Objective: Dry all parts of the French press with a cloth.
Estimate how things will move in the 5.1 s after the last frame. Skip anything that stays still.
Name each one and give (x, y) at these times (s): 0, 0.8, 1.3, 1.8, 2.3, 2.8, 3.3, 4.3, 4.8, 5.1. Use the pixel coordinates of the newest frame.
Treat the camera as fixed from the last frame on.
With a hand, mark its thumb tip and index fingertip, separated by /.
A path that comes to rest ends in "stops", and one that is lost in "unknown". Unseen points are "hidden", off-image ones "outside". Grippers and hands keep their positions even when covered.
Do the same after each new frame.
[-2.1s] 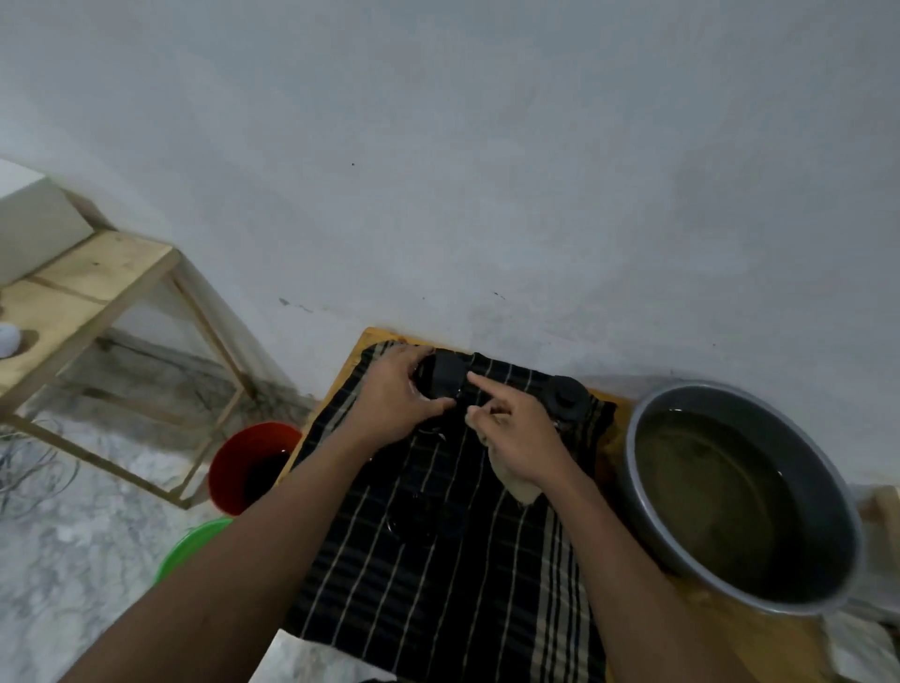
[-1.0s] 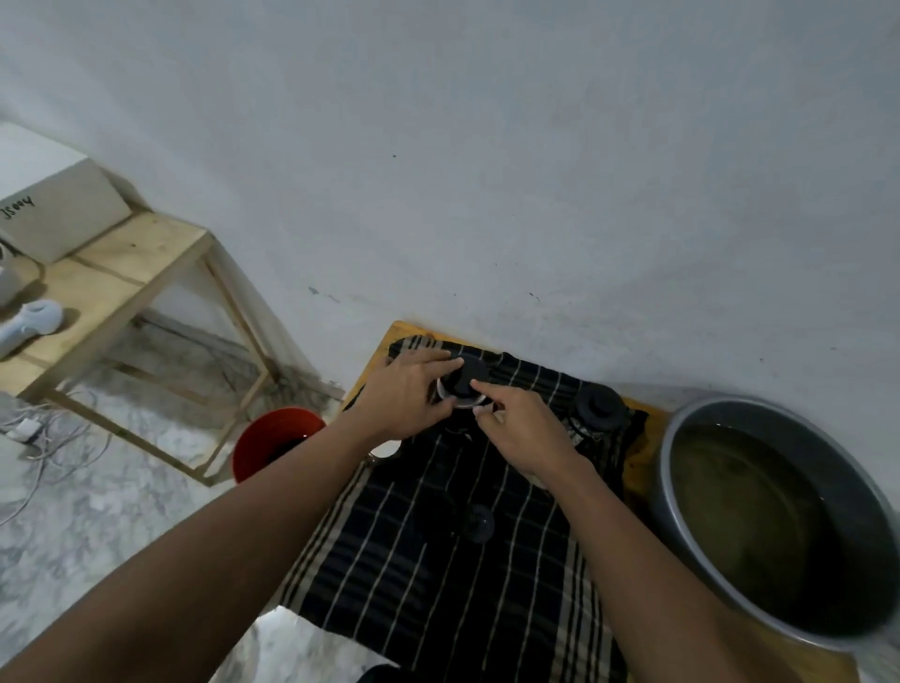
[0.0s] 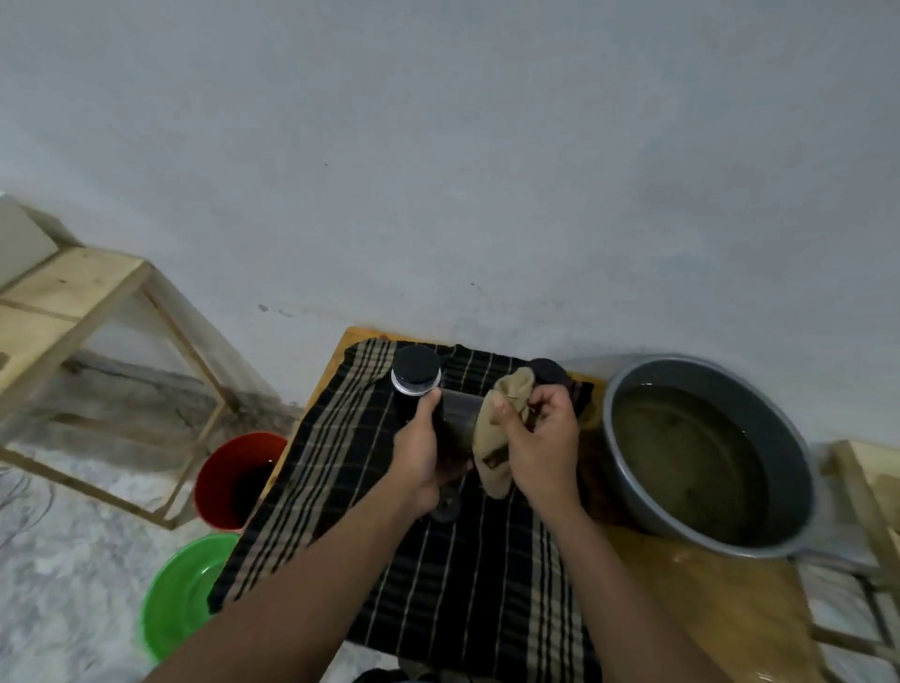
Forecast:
smoky translucent cup with white base: (457, 423) (539, 435) (530, 431) (546, 411) (527, 409) (513, 412) (540, 440) (546, 416) (519, 412) (527, 423)
beige drying cloth: (499, 430) (578, 446) (564, 443) (552, 452) (530, 453) (571, 427) (571, 407) (591, 466) (577, 426) (561, 442)
left hand: (441, 392)/(462, 411) (571, 419)/(561, 447) (560, 411)/(528, 435) (563, 408)/(537, 396) (553, 396)/(538, 397) (531, 374)/(517, 393) (536, 379)/(530, 420) (576, 434)/(560, 406) (525, 375)/(520, 404) (527, 386)/(536, 414)
right hand: (496, 397)/(519, 398) (559, 473)/(555, 465) (539, 470)/(545, 449) (536, 425)/(520, 419) (513, 423)/(518, 403) (589, 420)/(589, 413) (576, 387)/(555, 386) (576, 407)/(550, 411) (586, 409)/(599, 408) (549, 435)/(548, 418)

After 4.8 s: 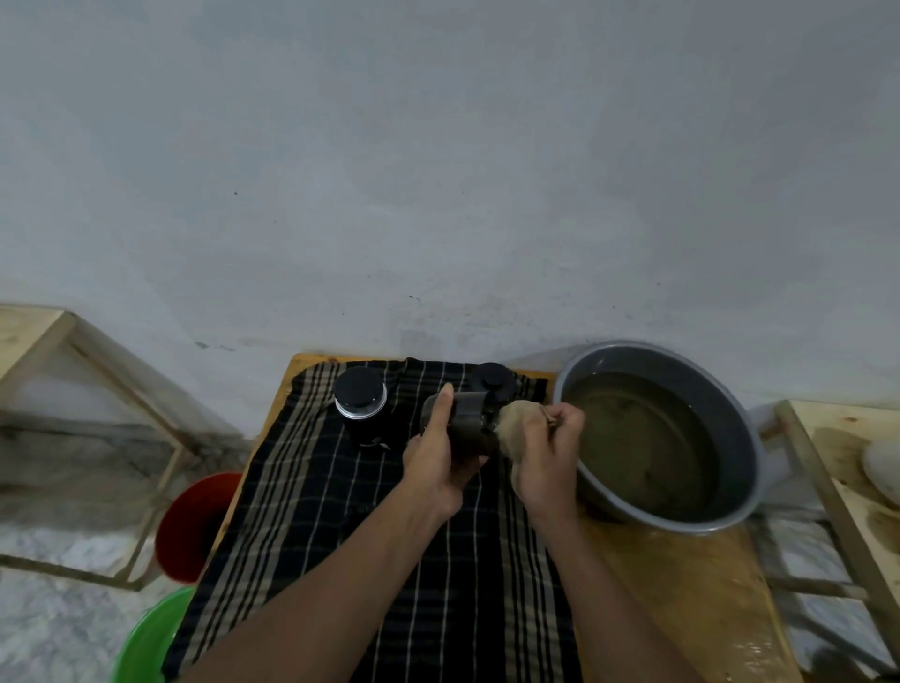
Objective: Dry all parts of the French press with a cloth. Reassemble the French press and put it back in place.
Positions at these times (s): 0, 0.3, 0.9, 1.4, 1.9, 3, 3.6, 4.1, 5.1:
smoky translucent cup with white base: (463, 423) (472, 432) (468, 426) (455, 421) (421, 444) (332, 480) stops
beige drying cloth: (519, 428) (505, 448) (490, 481) (497, 485) (500, 508) (472, 536) stops
black cup-shaped filter holder: hidden hidden hidden hidden hidden (354, 540) (353, 543) (361, 543) (414, 506)
small round dark filter lid: (408, 527) (408, 527) (408, 527) (408, 527) (408, 527) (395, 523) (348, 528) (354, 530) (405, 493)
left hand: (460, 385)/(465, 413) (465, 395)/(481, 421) (472, 394)/(451, 405) (482, 412)/(439, 396) (451, 459)/(411, 415) (378, 559)/(342, 519) (375, 550)/(343, 512) (356, 570)/(341, 519) (388, 402)/(349, 387)
right hand: (524, 411)/(538, 408) (491, 443)/(491, 425) (479, 439)/(454, 448) (506, 459)/(482, 469) (494, 518)/(486, 489) (396, 544)/(389, 490) (348, 544)/(352, 494) (366, 545)/(373, 506) (394, 524)/(420, 487)

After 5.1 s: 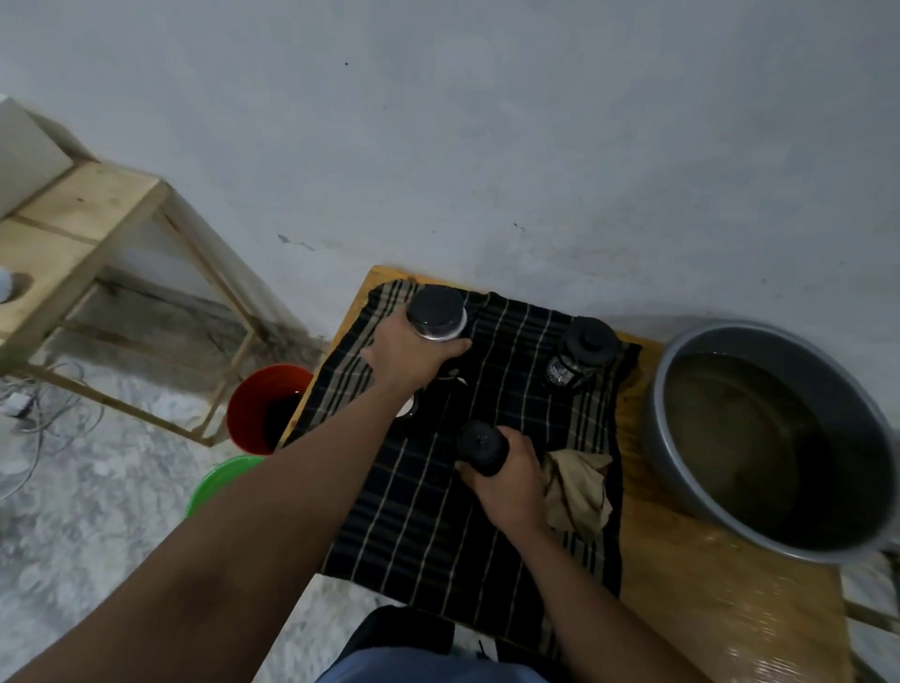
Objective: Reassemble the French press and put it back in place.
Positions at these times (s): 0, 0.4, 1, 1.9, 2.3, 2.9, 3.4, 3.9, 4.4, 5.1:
black cylindrical coffee maker body with silver ring: (439, 352) (421, 313) (474, 302) (478, 293) (470, 285) (468, 290) (358, 287) (278, 340) (379, 300) (481, 297)
round black top cap: (436, 307) (367, 256) (406, 208) (431, 200) (406, 205) (432, 198) (290, 210) (188, 293) (302, 242) (450, 196)
smoky translucent cup with white base: (409, 413) (409, 413) (409, 413) (409, 413) (409, 413) (409, 413) (409, 413) (407, 394) (475, 380) (513, 411)
black cup-shaped filter holder: (481, 452) (514, 383) (541, 379) (518, 383) (528, 363) (505, 379) (423, 360) (350, 381) hidden hidden
small round dark filter lid: (478, 441) (511, 370) hidden hidden hidden hidden hidden hidden hidden hidden
left hand: (476, 341)/(434, 315) (388, 260)/(423, 281) (478, 237)/(467, 254) (475, 248)/(492, 269) (475, 243)/(484, 257) (500, 273)/(488, 273) (370, 249)/(372, 258) (264, 295)/(271, 309) (380, 261)/(387, 273) (516, 291)/(503, 280)
right hand: (456, 464)/(487, 433) (488, 399)/(534, 345) (499, 380)/(549, 324) (526, 368)/(511, 361) (543, 341)/(501, 355) (510, 351)/(468, 362) (477, 312)/(427, 352) (385, 412)/(401, 358) (499, 373)/(455, 389) (515, 412)/(482, 401)

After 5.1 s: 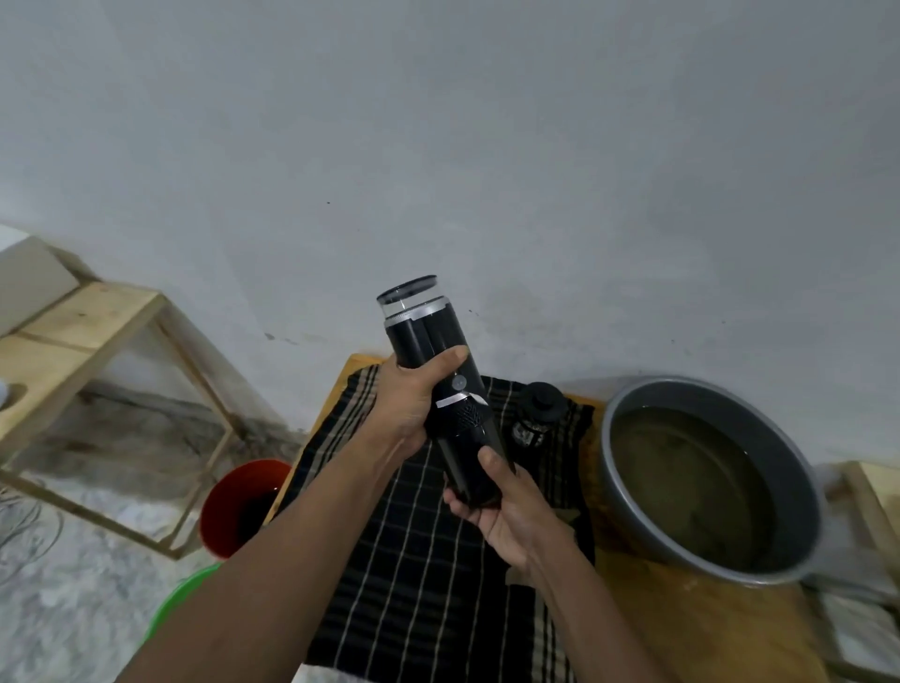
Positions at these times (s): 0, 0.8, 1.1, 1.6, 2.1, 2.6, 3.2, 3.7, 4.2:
black cylindrical coffee maker body with silver ring: (440, 366) (440, 397) (438, 383) stops
round black top cap: (408, 292) (441, 361) (438, 347) (442, 338) stops
smoky translucent cup with white base: (475, 462) hidden hidden hidden (443, 418) stops
beige drying cloth: (529, 566) (529, 566) (529, 566) (529, 566) (545, 531) (562, 503) (529, 497) (555, 518) (557, 505)
left hand: (465, 358)/(456, 351) (467, 413)/(437, 363) (460, 395)/(423, 353) (460, 391)/(422, 354) (534, 539)/(529, 527) (529, 473)/(524, 474) (487, 447)/(481, 453) (524, 496)/(514, 494) (522, 474)/(517, 475)
right hand: (470, 452)/(449, 456) (498, 339)/(463, 360) (493, 333)/(464, 352) (506, 370)/(497, 377) (550, 540)/(545, 514) (580, 503)/(567, 494) (548, 489)/(550, 495) (532, 490)/(539, 472) (598, 495)/(578, 507)

